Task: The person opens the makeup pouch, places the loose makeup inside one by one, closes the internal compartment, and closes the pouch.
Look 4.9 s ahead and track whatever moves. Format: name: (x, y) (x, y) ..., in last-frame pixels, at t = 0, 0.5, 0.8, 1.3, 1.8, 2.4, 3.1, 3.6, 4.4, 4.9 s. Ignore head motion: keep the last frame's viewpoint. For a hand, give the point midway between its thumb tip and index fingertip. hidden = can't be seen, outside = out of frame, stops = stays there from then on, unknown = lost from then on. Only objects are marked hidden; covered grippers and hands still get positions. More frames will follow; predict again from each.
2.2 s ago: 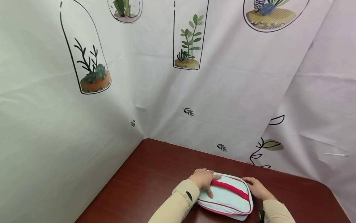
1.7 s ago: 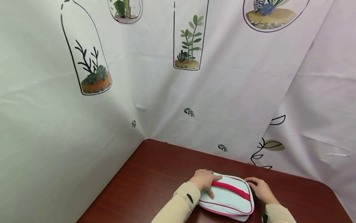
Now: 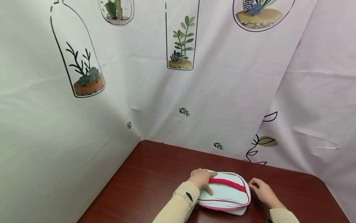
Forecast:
light blue makeup pouch with red strap: (222, 191) (222, 189) (221, 189) (221, 187) (219, 186) (218, 186) (217, 186) stops
right hand: (250, 189) (250, 189) (251, 189) (250, 190) (249, 188) (246, 188) (241, 188) (239, 188) (234, 190) (232, 196)

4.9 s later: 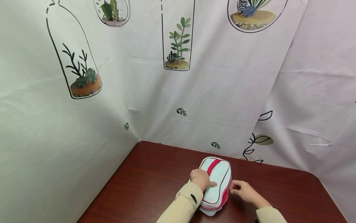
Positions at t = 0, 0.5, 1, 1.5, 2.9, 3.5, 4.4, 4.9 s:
light blue makeup pouch with red strap: (213, 185) (212, 185) (209, 184) (210, 182) (208, 181) (207, 181) stops
left hand: (208, 185) (208, 185) (205, 178) (212, 187) (208, 188) (209, 187) (210, 186) (211, 185)
right hand: (230, 194) (227, 203) (226, 193) (228, 191) (232, 190) (234, 189) stops

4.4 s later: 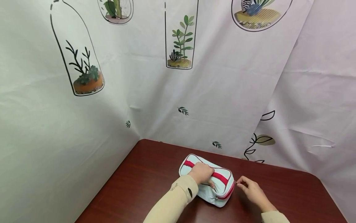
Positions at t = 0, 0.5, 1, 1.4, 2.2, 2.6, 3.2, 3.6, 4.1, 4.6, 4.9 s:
left hand: (210, 185) (212, 184) (213, 181) (214, 180) (214, 180) (209, 179) (180, 166) (179, 184) (189, 191) (190, 166) (190, 163)
right hand: (237, 188) (237, 187) (235, 188) (234, 190) (228, 195) (233, 197) (228, 193) (226, 180) (226, 197) (230, 206) (231, 205)

